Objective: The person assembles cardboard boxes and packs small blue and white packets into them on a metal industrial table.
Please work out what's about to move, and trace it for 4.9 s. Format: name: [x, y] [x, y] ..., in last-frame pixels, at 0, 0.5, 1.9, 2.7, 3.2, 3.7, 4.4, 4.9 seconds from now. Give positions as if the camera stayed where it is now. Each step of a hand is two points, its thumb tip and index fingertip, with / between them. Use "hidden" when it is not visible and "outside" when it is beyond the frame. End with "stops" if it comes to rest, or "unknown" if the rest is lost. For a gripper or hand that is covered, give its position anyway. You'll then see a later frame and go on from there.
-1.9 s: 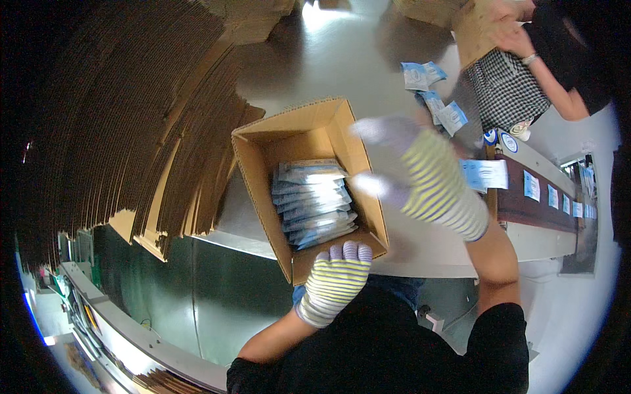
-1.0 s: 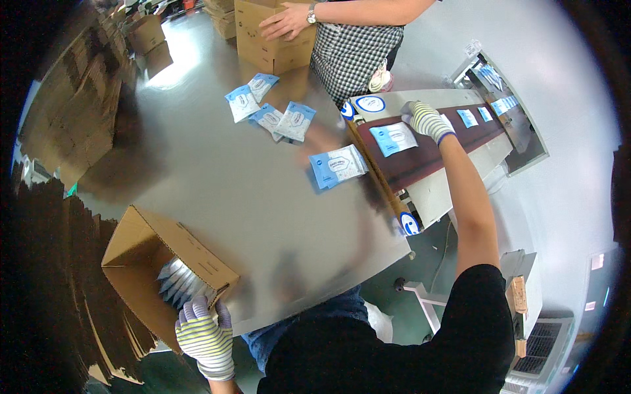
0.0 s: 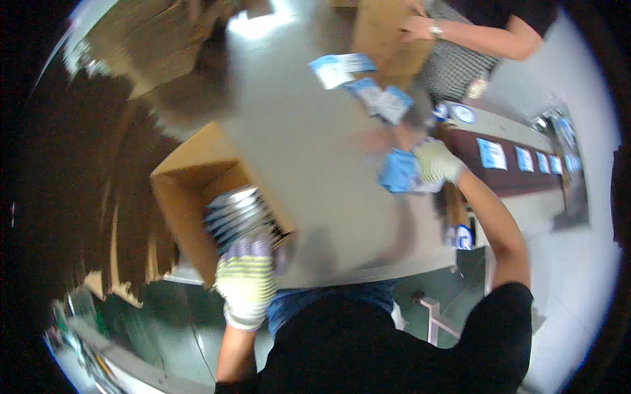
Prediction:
brown cardboard box: [219, 202] [223, 218] [260, 178] outside stops
brown cardboard box: hidden hidden hidden hidden hidden [316, 139] [271, 185] [266, 178]
bunch of blue and white packets: [407, 170] [157, 186] [240, 160] hidden hidden hidden hidden hidden
left hand: [273, 251]/[263, 240] [276, 250]/[270, 238] [240, 260]/[229, 241] unknown
right hand: [415, 177]/[418, 160] [222, 177]/[186, 154] [266, 262]/[243, 257] [281, 213]/[274, 192] [309, 192]/[303, 167] [452, 95]/[437, 64] [366, 129]/[363, 130] [363, 111]/[345, 120]

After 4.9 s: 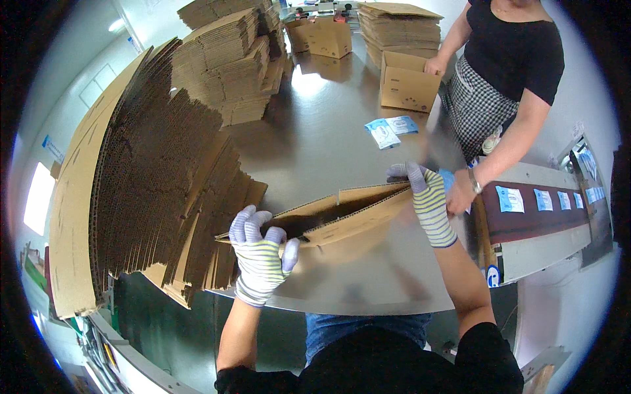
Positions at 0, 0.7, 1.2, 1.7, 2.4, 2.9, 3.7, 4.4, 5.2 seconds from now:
brown cardboard box: [330, 215] [310, 226] [303, 190] [328, 228] [312, 225] [316, 228] [314, 224] [309, 224] [316, 220]
left hand: [290, 239]/[279, 237] [312, 226]/[310, 213] [281, 248]/[273, 231] [263, 271]/[250, 244] [290, 272]/[288, 275] [290, 276]/[288, 278] [292, 268]/[290, 272] [282, 267]/[282, 273] [292, 267]/[293, 269]
right hand: [405, 166]/[392, 173] [319, 207]/[333, 201] [338, 199]/[362, 167] [349, 268]/[358, 243] [339, 211]/[334, 205] [334, 215]/[331, 208] [339, 207]/[332, 202] [364, 214]/[365, 193] [474, 199]/[460, 187]

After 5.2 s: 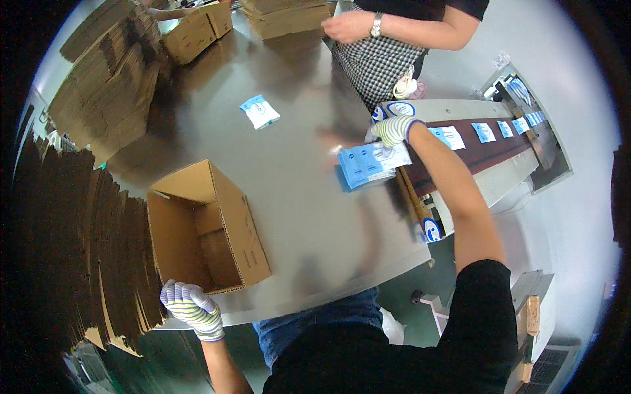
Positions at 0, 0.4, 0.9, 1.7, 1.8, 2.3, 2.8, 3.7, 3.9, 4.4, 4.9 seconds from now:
brown cardboard box: [207, 229] [200, 229] [209, 235] [211, 239] [212, 239] [212, 242] [211, 241] [215, 236] [216, 251] [213, 239] [213, 240]
bunch of blue and white packets: [368, 164] [338, 207] [184, 261] [243, 268] stops
bunch of blue and white packets: hidden hidden [365, 167] [365, 167] [365, 167] [365, 167] [365, 167] [299, 178] [182, 229] [223, 240] [223, 240]
left hand: [195, 289]/[198, 291] [220, 290]/[208, 287] [256, 305]/[245, 299] [258, 310]/[247, 302] [260, 308]/[246, 302] [256, 307]/[239, 304] [253, 306]/[240, 303] [266, 299]/[252, 298] [263, 307]/[253, 304] [256, 309]/[248, 300] [254, 303]/[241, 296]
right hand: [388, 152]/[370, 142] [354, 211]/[351, 184] [229, 263]/[211, 226] [351, 170]/[351, 153] [374, 153]/[373, 138] [420, 131]/[422, 123] [389, 142]/[382, 130] [296, 215]/[278, 154] [208, 250]/[183, 208] [290, 176]/[289, 145] [415, 141]/[419, 130]

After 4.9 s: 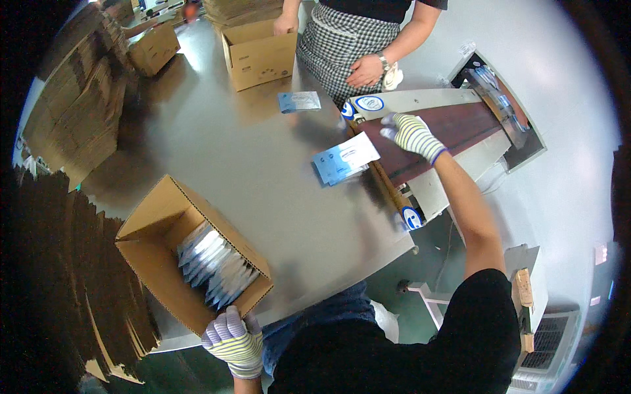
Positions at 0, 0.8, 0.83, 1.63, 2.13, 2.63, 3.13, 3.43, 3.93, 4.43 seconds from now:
brown cardboard box: [194, 254] [309, 154] [303, 156] [239, 134] [354, 200] [326, 305] [191, 373] [178, 342] [163, 307] [107, 304]
bunch of blue and white packets: [343, 162] [339, 178] [335, 182] [307, 126] [287, 244] [328, 235] [265, 187] [200, 230] [210, 238] [176, 232]
left hand: [245, 313]/[231, 308] [247, 306]/[226, 311] [246, 305]/[225, 311] [243, 304]/[234, 307] [251, 294]/[227, 295] [241, 297]/[225, 293] [262, 304]/[252, 299] [264, 299]/[255, 294] [263, 301]/[255, 297] [204, 337]/[181, 331]
right hand: [385, 133]/[388, 122] [343, 176]/[339, 168] [341, 179]/[338, 171] [303, 126]/[308, 122] [292, 256]/[283, 232] [320, 254]/[305, 240] [260, 235]/[246, 200] [205, 220]/[194, 203] [225, 243]/[206, 225] [244, 323]/[227, 305]

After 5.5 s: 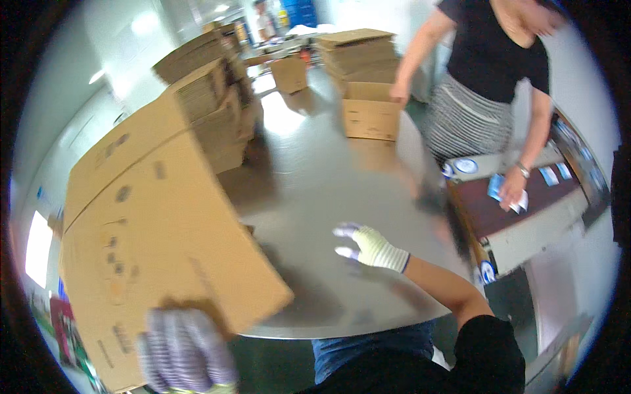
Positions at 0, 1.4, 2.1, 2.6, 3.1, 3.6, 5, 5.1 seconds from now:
brown cardboard box: [158, 236] [335, 269] [318, 275] [312, 273] [310, 275] [312, 270] [320, 271] [321, 271]
left hand: [187, 327]/[177, 316] [241, 285]/[235, 254] [315, 283]/[314, 272] [294, 255]/[304, 253] [319, 280]/[313, 277] [315, 273]/[313, 269] [320, 272]/[314, 278] [321, 271]/[316, 277]
right hand: [340, 250]/[340, 229] [370, 249]/[372, 211] [365, 259]/[349, 241] [321, 254]/[330, 247] [317, 267]/[309, 255] [314, 265]/[306, 253] [431, 229]/[432, 208] [428, 229]/[432, 216]

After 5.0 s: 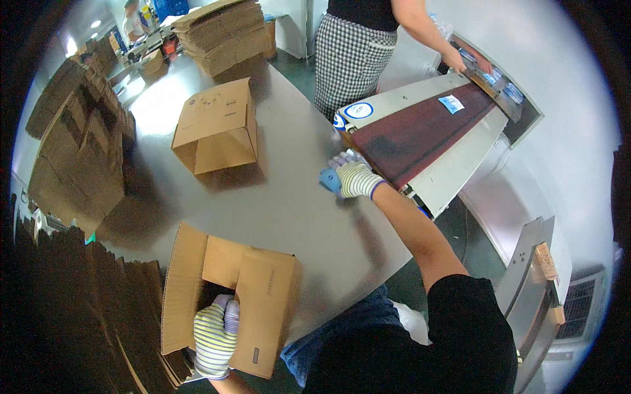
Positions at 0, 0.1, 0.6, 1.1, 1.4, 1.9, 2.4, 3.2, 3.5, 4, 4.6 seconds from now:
brown cardboard box: [235, 300] [235, 300] [235, 302] [230, 299] [230, 300] [232, 299] [232, 304] [201, 324] stops
bunch of blue and white packets: [335, 177] [335, 179] [335, 234] [329, 258] [327, 258] [330, 258] [334, 261] [328, 262] [327, 263] stops
left hand: [234, 303]/[234, 308] [234, 303]/[235, 307] [229, 304]/[232, 305] [227, 302]/[230, 305] [227, 302]/[229, 305] [226, 303]/[227, 304] [218, 307]/[218, 308] [168, 327]/[177, 323] [170, 328]/[175, 323] [171, 327]/[179, 324] [168, 327]/[183, 329]
right hand: [339, 192]/[333, 168] [336, 192]/[335, 177] [344, 248]/[341, 222] [346, 262]/[352, 237] [337, 265]/[340, 229] [340, 268]/[346, 238] [352, 269]/[369, 248] [344, 255]/[348, 243] [344, 258]/[347, 245] [343, 260]/[346, 247] [340, 273]/[343, 259]

